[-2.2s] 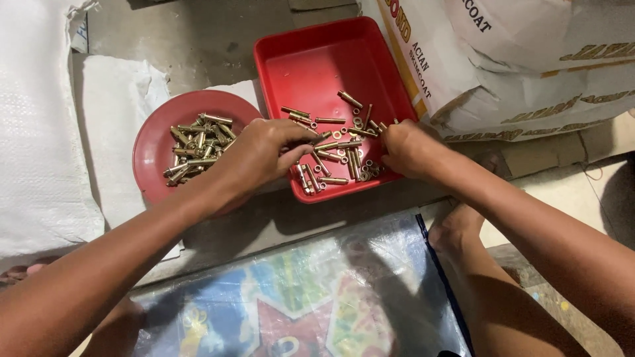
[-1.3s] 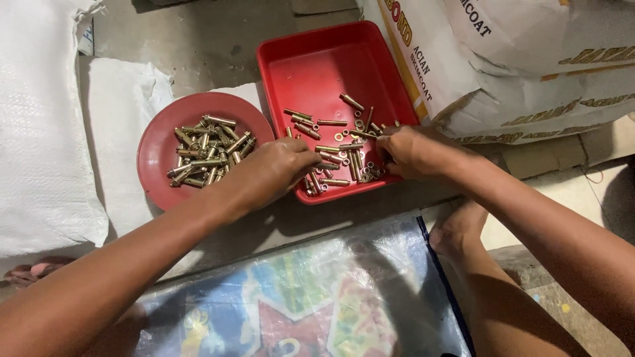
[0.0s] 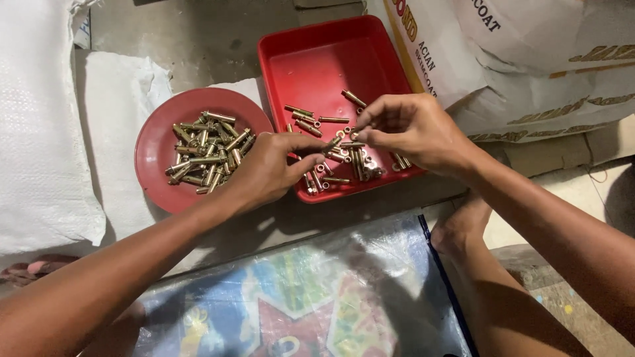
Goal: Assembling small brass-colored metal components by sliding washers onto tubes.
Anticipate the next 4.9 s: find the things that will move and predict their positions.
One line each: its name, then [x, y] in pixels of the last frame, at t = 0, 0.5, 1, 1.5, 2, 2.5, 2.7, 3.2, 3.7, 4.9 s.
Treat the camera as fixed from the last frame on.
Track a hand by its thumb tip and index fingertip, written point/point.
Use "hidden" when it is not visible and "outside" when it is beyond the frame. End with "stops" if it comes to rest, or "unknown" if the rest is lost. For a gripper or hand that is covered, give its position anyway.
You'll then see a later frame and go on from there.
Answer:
brass sleeve anchor bolt: [331, 145] [329, 142] [326, 133] [303, 140] [317, 136] [330, 130] [333, 134] [335, 141] [337, 142] [344, 133]
small brass washer: [354, 135] [337, 132] [331, 122] [309, 134] [325, 128] [339, 123] [341, 127] [344, 134] hidden [353, 126]
small brass hex nut: hidden hidden hidden hidden hidden [346, 119] [346, 124] [348, 130] [349, 135] [357, 123]
left hand: [318, 158]/[327, 147] [318, 153]/[331, 139] [315, 147]/[325, 134] [293, 152]/[305, 140] [308, 152]/[320, 136] [320, 147]/[332, 127] [321, 151]/[333, 132] [322, 156]/[334, 140] [324, 157]/[333, 142] [329, 152]/[336, 136]
right hand: [363, 142]/[358, 127] [345, 134]/[342, 125] [338, 131]/[333, 105] [325, 171]/[316, 170] [337, 140]/[329, 126] [355, 125]/[347, 109] [358, 128]/[347, 114] [361, 133]/[353, 121] [369, 138]/[351, 125] [374, 133]/[353, 103]

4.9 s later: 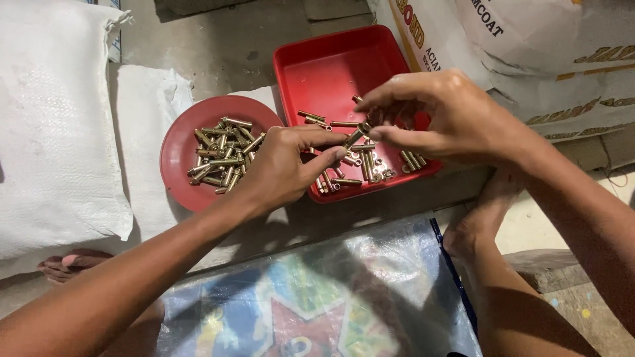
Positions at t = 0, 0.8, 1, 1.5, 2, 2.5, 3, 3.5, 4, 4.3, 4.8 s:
brass sleeve anchor bolt: [354, 137] [347, 136] [346, 137] [318, 150] [318, 150] [317, 157] [318, 158] [319, 156] [305, 144] [277, 137] hidden
left hand: [340, 154]/[347, 139] [330, 155]/[339, 139] [327, 156]/[340, 143] [315, 172]/[321, 165] [312, 171]/[317, 158] [310, 176]/[317, 161] [309, 177]/[314, 162] [308, 177]/[317, 165] [289, 154]/[297, 145] [275, 142]/[279, 131] [244, 128]/[217, 67]
right hand: [383, 137]/[362, 108] [369, 140]/[356, 122] [348, 99]/[351, 120] [320, 110]/[327, 139] [333, 120]/[324, 123] [326, 148]/[321, 148] [327, 144]/[330, 153] [329, 120]/[342, 144] [321, 148]/[312, 141] [292, 127]/[293, 130] [321, 103]/[335, 64]

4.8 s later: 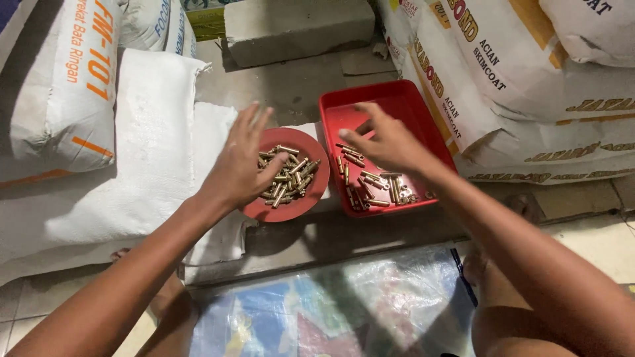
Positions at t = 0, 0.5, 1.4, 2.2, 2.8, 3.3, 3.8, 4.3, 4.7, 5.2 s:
left hand: [285, 152]/[269, 107] [331, 181]/[336, 163] [302, 172]/[294, 160] [356, 180]/[371, 164] [352, 182]/[356, 174] [353, 169]/[359, 158] [339, 182]/[346, 178] [348, 175]/[350, 162] [349, 170]/[351, 159] [344, 182]/[351, 172]
right hand: [344, 137]/[356, 109] [395, 169]/[394, 148] [374, 192]/[371, 168] [485, 213]/[499, 206] [405, 194]/[410, 189] [366, 193]/[371, 182] [366, 190]/[367, 187] [371, 188]/[365, 182] [365, 192]/[364, 183] [372, 192]/[376, 189]

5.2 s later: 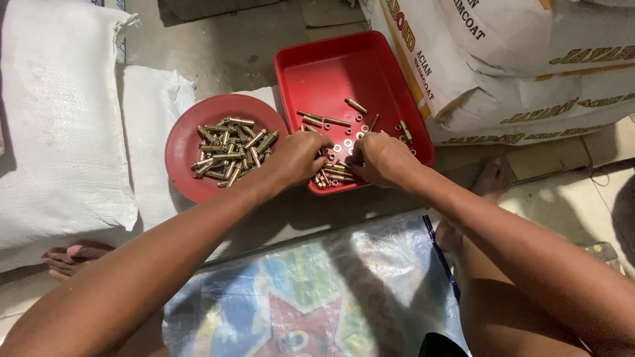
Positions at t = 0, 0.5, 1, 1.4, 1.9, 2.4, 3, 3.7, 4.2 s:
brass sleeve tube: hidden [331, 139] [340, 125] [358, 127] [337, 110] [353, 140] [355, 126] [324, 133] [326, 131]
brass threaded bolt: hidden [355, 144] [357, 126] [364, 126] hidden hidden [355, 128] [336, 131] [325, 132]
left hand: [323, 159]/[330, 147] [325, 142]/[333, 135] [326, 126]/[332, 119] [349, 134]/[350, 121] [355, 111]/[354, 104] [371, 117]/[361, 142] [347, 141]/[347, 147] [322, 152]/[327, 144] [313, 147]/[316, 136]
right hand: [355, 168]/[359, 164] [367, 147]/[362, 135] [369, 129]/[362, 120] [378, 110]/[361, 102] [371, 115]/[354, 82] [348, 151]/[346, 92] [354, 144]/[344, 99] [336, 138]/[333, 140] [326, 149]/[329, 145]

